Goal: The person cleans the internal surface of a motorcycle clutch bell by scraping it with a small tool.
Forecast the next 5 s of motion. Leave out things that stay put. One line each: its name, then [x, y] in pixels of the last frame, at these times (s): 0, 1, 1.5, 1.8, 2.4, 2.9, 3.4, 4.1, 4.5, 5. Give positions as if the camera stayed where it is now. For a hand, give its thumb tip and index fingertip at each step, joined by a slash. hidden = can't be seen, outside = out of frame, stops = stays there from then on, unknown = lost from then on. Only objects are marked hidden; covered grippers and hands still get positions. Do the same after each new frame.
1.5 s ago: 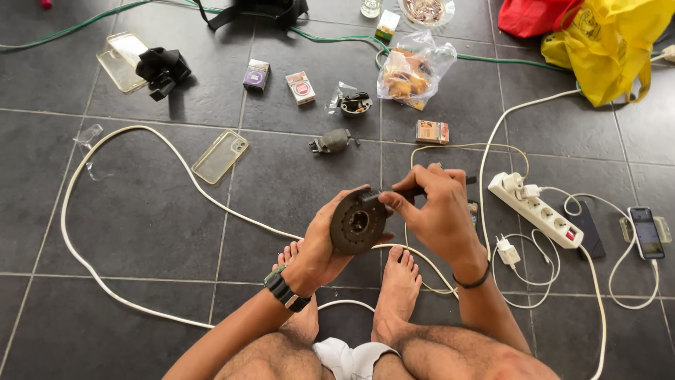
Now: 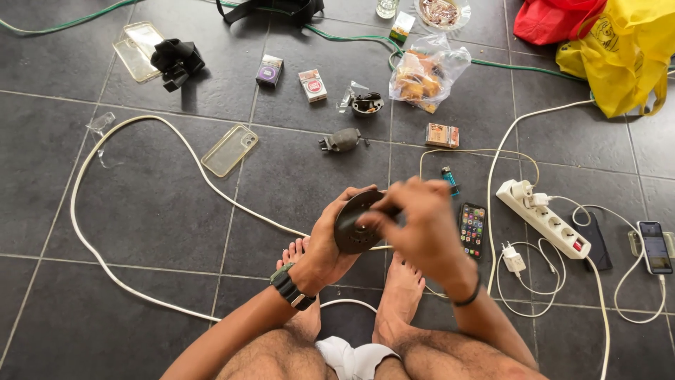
dark round metal clutch disc: [361, 223] [344, 216] [338, 217] [339, 215] [334, 216] [336, 215] [341, 218] [343, 219] [338, 216] [341, 220]
long dark scraping tool: [406, 205] [380, 201] [393, 186] [380, 196] [372, 204] [369, 207] [376, 208] [407, 185] [380, 202] [377, 209]
left hand: [356, 207]/[371, 198] [337, 204]/[352, 192] [330, 203]/[346, 190] [328, 201]/[343, 188] [324, 200]/[341, 187] [331, 203]/[344, 188] [332, 206]/[346, 192] [334, 205]/[348, 191] [329, 202]/[343, 188] [335, 203]/[346, 195]
right hand: [359, 221]/[376, 211] [337, 221]/[359, 206] [350, 198]/[369, 193] [332, 214]/[354, 204] [327, 225]/[346, 210] [326, 227]/[349, 215] [331, 227]/[352, 215] [363, 195]/[384, 187] [331, 218]/[354, 205] [333, 226]/[355, 214]

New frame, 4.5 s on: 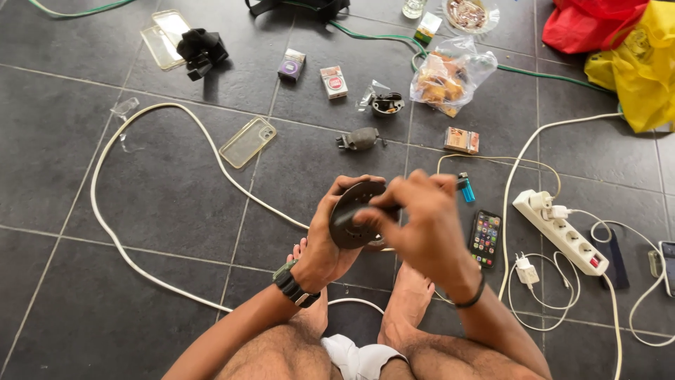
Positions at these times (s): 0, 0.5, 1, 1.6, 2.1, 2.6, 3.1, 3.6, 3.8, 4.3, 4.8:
dark round metal clutch disc: [358, 215] [361, 220] [364, 221] [370, 222] [370, 224] [387, 225] [393, 227] [400, 228] [407, 227] [409, 223] [403, 223]
long dark scraping tool: [403, 205] [400, 211] [394, 219] [428, 199] [425, 207] [442, 212] [441, 221] [440, 226] [460, 219] [521, 218] [508, 229]
left hand: [350, 201]/[365, 188] [355, 203]/[367, 196] [361, 210]/[374, 202] [364, 211]/[377, 203] [360, 206]/[376, 197] [380, 208]/[395, 199] [384, 211]/[400, 201] [398, 212]/[412, 204] [404, 212]/[417, 206] [401, 204]/[424, 196] [393, 205]/[418, 194]
right hand: [352, 217]/[376, 206] [354, 226]/[376, 215] [349, 233]/[372, 222] [374, 206]/[393, 201] [374, 208]/[397, 203] [392, 215]/[415, 211] [394, 225]/[417, 219] [398, 227]/[420, 222] [414, 219]/[435, 216] [525, 208]/[517, 215] [515, 221]/[504, 222]

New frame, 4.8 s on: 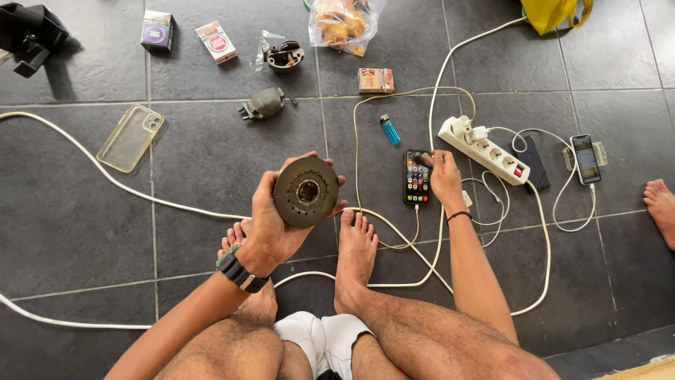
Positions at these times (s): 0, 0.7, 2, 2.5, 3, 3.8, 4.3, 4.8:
dark round metal clutch disc: [306, 192] [303, 191] [294, 218] [269, 214] [267, 207] [270, 202] [286, 203] [294, 215]
long dark scraping tool: [433, 161] [445, 176] [323, 187] [399, 153] [418, 213] [395, 145] [364, 157] [324, 191]
black smartphone with lit screen: [417, 176] [417, 176] [417, 176] [417, 176] [417, 176] [386, 108] [363, 108] [363, 108]
left hand: [289, 175]/[315, 155] [285, 175]/[310, 154] [291, 189]/[297, 190] [257, 189]/[286, 179] [245, 185]/[278, 171] [254, 182]/[280, 162] [273, 180]/[299, 171] [290, 188]/[300, 193]
right hand: [438, 152]/[430, 155] [440, 180]/[436, 165] [291, 181]/[317, 198] [398, 133]/[405, 153] [414, 207]/[431, 208] [374, 126]/[405, 125] [349, 143]/[357, 159] [299, 183]/[318, 200]

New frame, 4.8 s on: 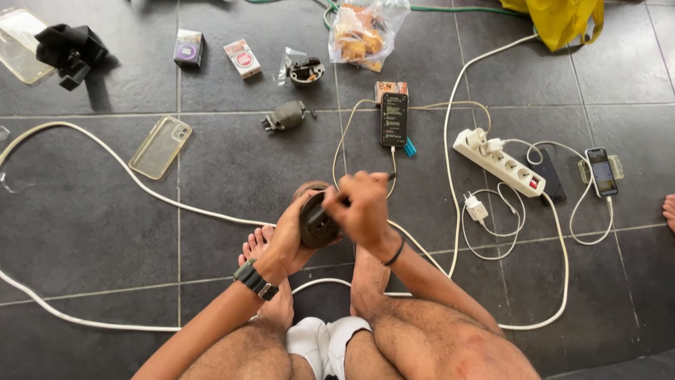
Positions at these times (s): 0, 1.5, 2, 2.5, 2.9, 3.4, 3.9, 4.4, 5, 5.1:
dark round metal clutch disc: [320, 220] [331, 230] [328, 229] [327, 228] [326, 230] [322, 221] [313, 214] [305, 206] stops
long dark scraping tool: [349, 196] [380, 201] [378, 200] [378, 197] [357, 220] [366, 221] [363, 219] [367, 208] [371, 199] [357, 212]
left hand: [316, 193]/[325, 198] [327, 200]/[348, 203] [324, 197]/[343, 203] [325, 196]/[342, 202] [326, 200]/[344, 204] [316, 192]/[337, 191] [301, 191]/[322, 181] [287, 183]/[310, 169] stops
right hand: [326, 189]/[343, 205] [346, 208]/[369, 202] [344, 208]/[368, 203] [342, 206]/[365, 200] [324, 238]/[344, 224] [331, 239]/[352, 226] [328, 235]/[348, 224] [333, 223]/[352, 213] [332, 221]/[351, 209] [323, 232]/[341, 218]

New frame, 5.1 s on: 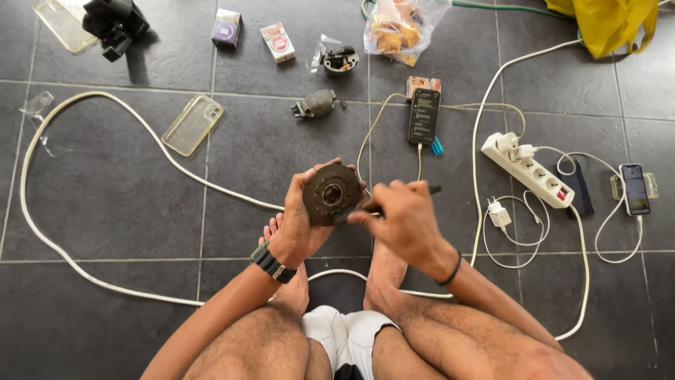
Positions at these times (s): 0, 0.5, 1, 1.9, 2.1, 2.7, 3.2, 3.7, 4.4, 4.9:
dark round metal clutch disc: [332, 194] [343, 204] [342, 206] [340, 205] [338, 203] [333, 199] [333, 198] [331, 195] [346, 200] [341, 200]
long dark scraping tool: [385, 206] [389, 193] [383, 194] [388, 182] [388, 182] [378, 212] [381, 207] [377, 185] [382, 183] [389, 177]
left hand: [314, 170]/[339, 156] [330, 178]/[353, 170] [327, 176]/[352, 177] [330, 180]/[349, 180] [326, 173]/[350, 171] [321, 175]/[342, 165] [319, 173]/[341, 164] [310, 170]/[338, 162] [308, 180]/[349, 157] [327, 171]/[350, 166]
right hand: [349, 222]/[368, 210] [348, 208]/[370, 197] [338, 208]/[360, 197] [350, 192]/[370, 186] [355, 189]/[376, 186] [343, 227]/[363, 216] [344, 222]/[364, 212] [335, 196]/[360, 187] [365, 190]/[359, 178] [359, 177]/[372, 180]

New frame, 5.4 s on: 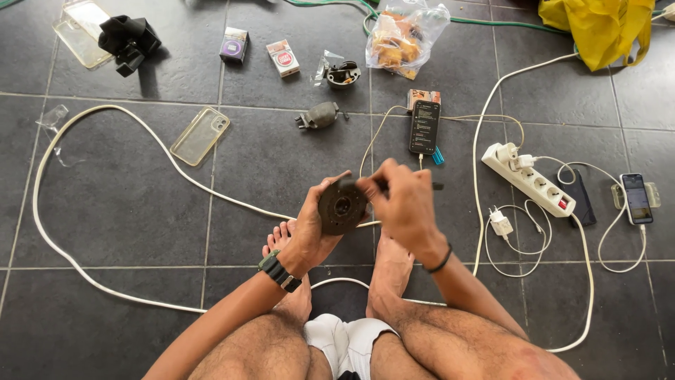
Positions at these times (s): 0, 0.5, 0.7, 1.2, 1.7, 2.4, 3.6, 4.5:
long dark scraping tool: [388, 185] [383, 191] [385, 185] [384, 182] [383, 182] [381, 183] [374, 190] [375, 190]
left hand: [328, 180]/[347, 170] [326, 182]/[342, 171] [326, 180]/[342, 168] [319, 176]/[332, 161] [320, 173]/[331, 155] [319, 181]/[334, 165] [319, 180]/[336, 165] [324, 184]/[338, 169]
right hand: [355, 182]/[373, 186] [349, 190]/[367, 193] [356, 181]/[372, 187] [358, 176]/[373, 182] [357, 175]/[371, 183] [348, 180]/[365, 184] [341, 189]/[357, 191] [349, 186]/[364, 192]

